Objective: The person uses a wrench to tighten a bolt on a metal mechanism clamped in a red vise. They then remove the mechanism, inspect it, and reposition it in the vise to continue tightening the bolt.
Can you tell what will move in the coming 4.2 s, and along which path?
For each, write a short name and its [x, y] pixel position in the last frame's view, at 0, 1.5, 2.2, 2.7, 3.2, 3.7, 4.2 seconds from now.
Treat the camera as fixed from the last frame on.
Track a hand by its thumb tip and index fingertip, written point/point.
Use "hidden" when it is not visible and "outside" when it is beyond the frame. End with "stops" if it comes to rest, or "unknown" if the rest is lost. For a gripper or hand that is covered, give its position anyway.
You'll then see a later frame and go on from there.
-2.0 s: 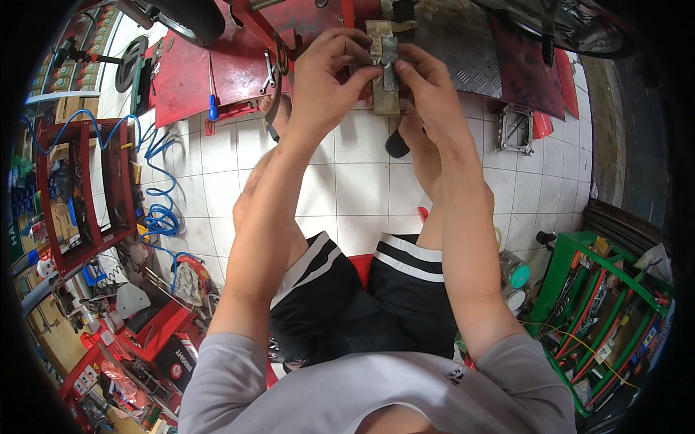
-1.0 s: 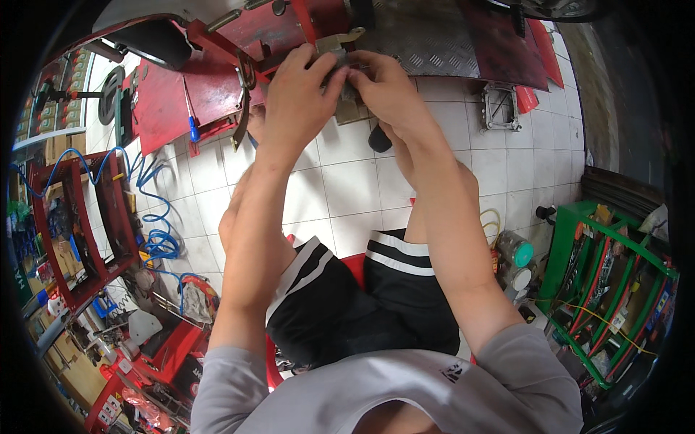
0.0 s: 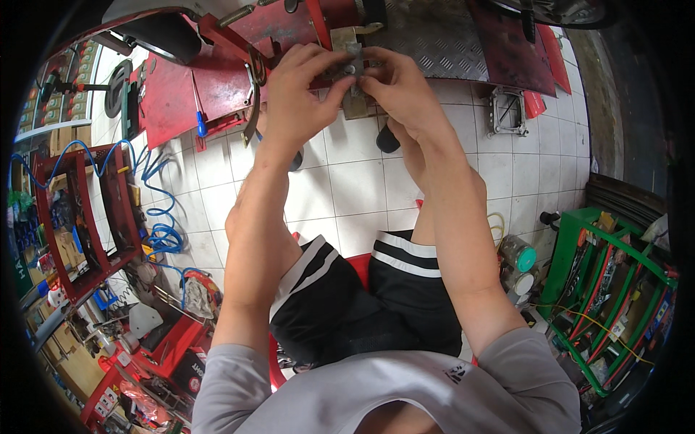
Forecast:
brass-colored metal bracket mechanism: [352, 72] [359, 78] [359, 76] [359, 74] [410, 62] [465, 54] [416, 69]
left hand: [348, 77]/[346, 60] [353, 83]/[350, 68] [355, 80]/[351, 65] [345, 71]/[349, 60] [351, 75]/[350, 66] [378, 73]/[370, 69] [402, 65]/[401, 70]
right hand: [359, 82]/[351, 60] [369, 84]/[360, 61] [365, 85]/[360, 70] [366, 82]/[358, 70] [426, 71]/[421, 58] [478, 64]/[474, 53] [424, 63]/[421, 60]

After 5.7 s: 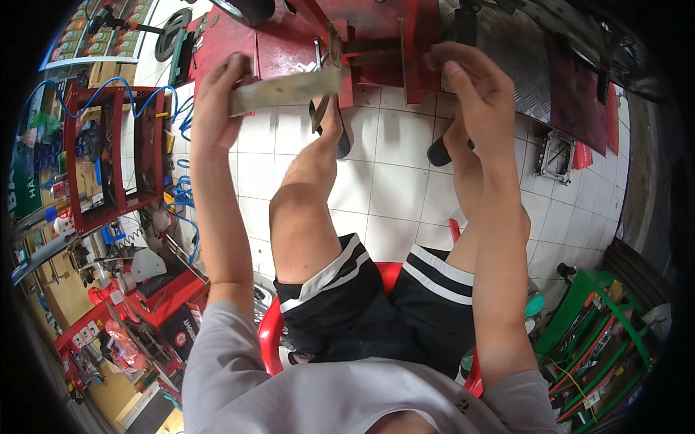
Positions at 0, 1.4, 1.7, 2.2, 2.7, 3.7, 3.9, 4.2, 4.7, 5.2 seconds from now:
brass-colored metal bracket mechanism: [285, 90] [300, 59] stops
left hand: [241, 58]/[250, 64] [265, 38]/[266, 39] [366, 38]/[368, 35] [394, 29]/[392, 27] [400, 23]/[397, 25] [399, 24]/[400, 35] stops
right hand: [441, 69]/[432, 57] [435, 55]/[432, 55] [435, 45]/[430, 44] [416, 26]/[415, 22] [417, 27]/[417, 29] [413, 37]/[413, 32] [412, 39]/[413, 33] [413, 34]/[411, 28] stops

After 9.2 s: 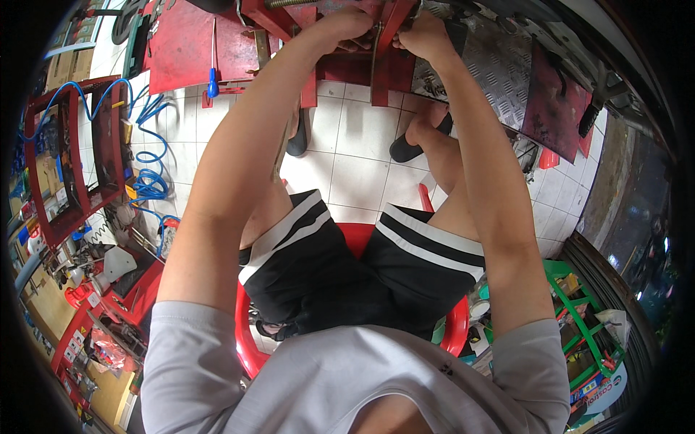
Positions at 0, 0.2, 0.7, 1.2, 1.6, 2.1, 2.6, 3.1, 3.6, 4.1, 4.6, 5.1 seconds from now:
curved brass-colored metal bar: [375, 52] [375, 52] [374, 52] [375, 52] [372, 52] [373, 61] [373, 69] [360, 65] [360, 61] [427, 96] [477, 98] [499, 107]
small silver bolt: hidden hidden hidden hidden hidden hidden hidden [372, 38] [374, 45] [375, 60] hidden hidden
left hand: [370, 25]/[375, 37] [365, 22]/[370, 33] [368, 21]/[370, 34] [378, 18]/[376, 34] [369, 23]/[371, 29] [377, 26]/[374, 28] [385, 20]/[400, 10] [370, 27]/[375, 35] [364, 42]/[364, 53] [371, 56]/[362, 64] [406, 74]/[410, 66] [403, 79]/[406, 69]
right hand: [395, 28]/[396, 33] [392, 28]/[394, 28] [396, 30]/[398, 35] [398, 28]/[395, 32] [391, 28]/[392, 26] [413, 56]/[405, 61] [427, 72]/[424, 73] [385, 62]/[382, 61] [365, 59]/[366, 40] [431, 91]/[427, 89] [490, 88]/[488, 85] [498, 88]/[495, 83]

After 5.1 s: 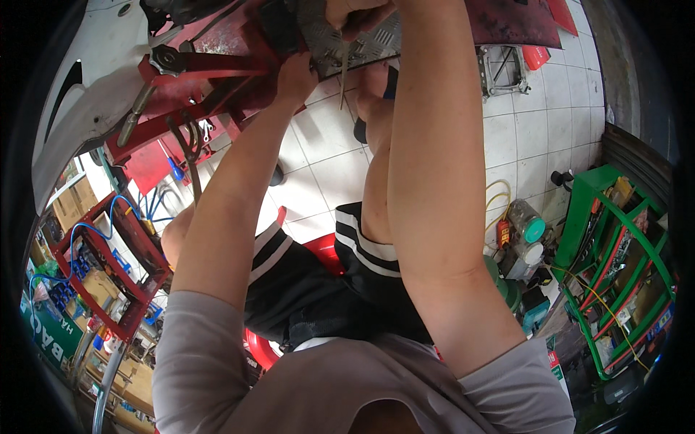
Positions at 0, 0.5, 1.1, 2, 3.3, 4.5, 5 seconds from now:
curved brass-colored metal bar: [345, 52] [327, 54] [333, 48] [189, 135] [176, 142] [160, 158] [160, 158]
long curved slotted metal bar: [191, 157] [191, 157] [191, 157] [191, 157] [191, 157] [218, 162] [200, 181]
left hand: [313, 69]/[311, 57] [312, 66]/[311, 62] [318, 61]/[314, 54] [179, 176]/[207, 198] [168, 126]/[175, 128] [218, 137]/[226, 137] [211, 141]/[218, 145]
right hand: [319, 38]/[321, 31] [313, 41]/[316, 34] [305, 42]/[307, 33] [251, 55]/[220, 33] [250, 44]/[251, 32] [222, 154]/[228, 151] [209, 178]/[211, 146]

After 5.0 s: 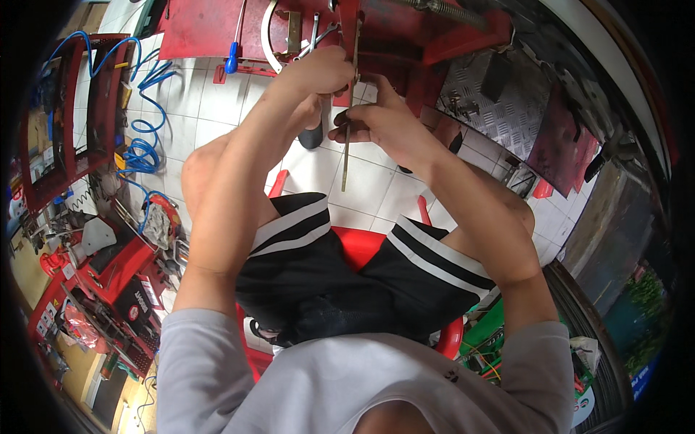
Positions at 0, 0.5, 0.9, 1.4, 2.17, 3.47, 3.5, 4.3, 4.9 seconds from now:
left hand: [345, 74]/[341, 82] [343, 75]/[343, 72] [315, 114]/[305, 117] [306, 125]/[297, 129] [332, 90]/[327, 84] [344, 74]/[334, 74] [345, 72]/[336, 74] [399, 67]/[385, 66] [402, 27]/[388, 30]
right hand: [347, 109]/[355, 81] [344, 101]/[358, 80] [344, 101]/[358, 82] [345, 98]/[359, 81] [343, 99]/[355, 84] [343, 98]/[356, 82] [344, 98]/[357, 82] [399, 57]/[384, 73] [477, 123]/[487, 136]

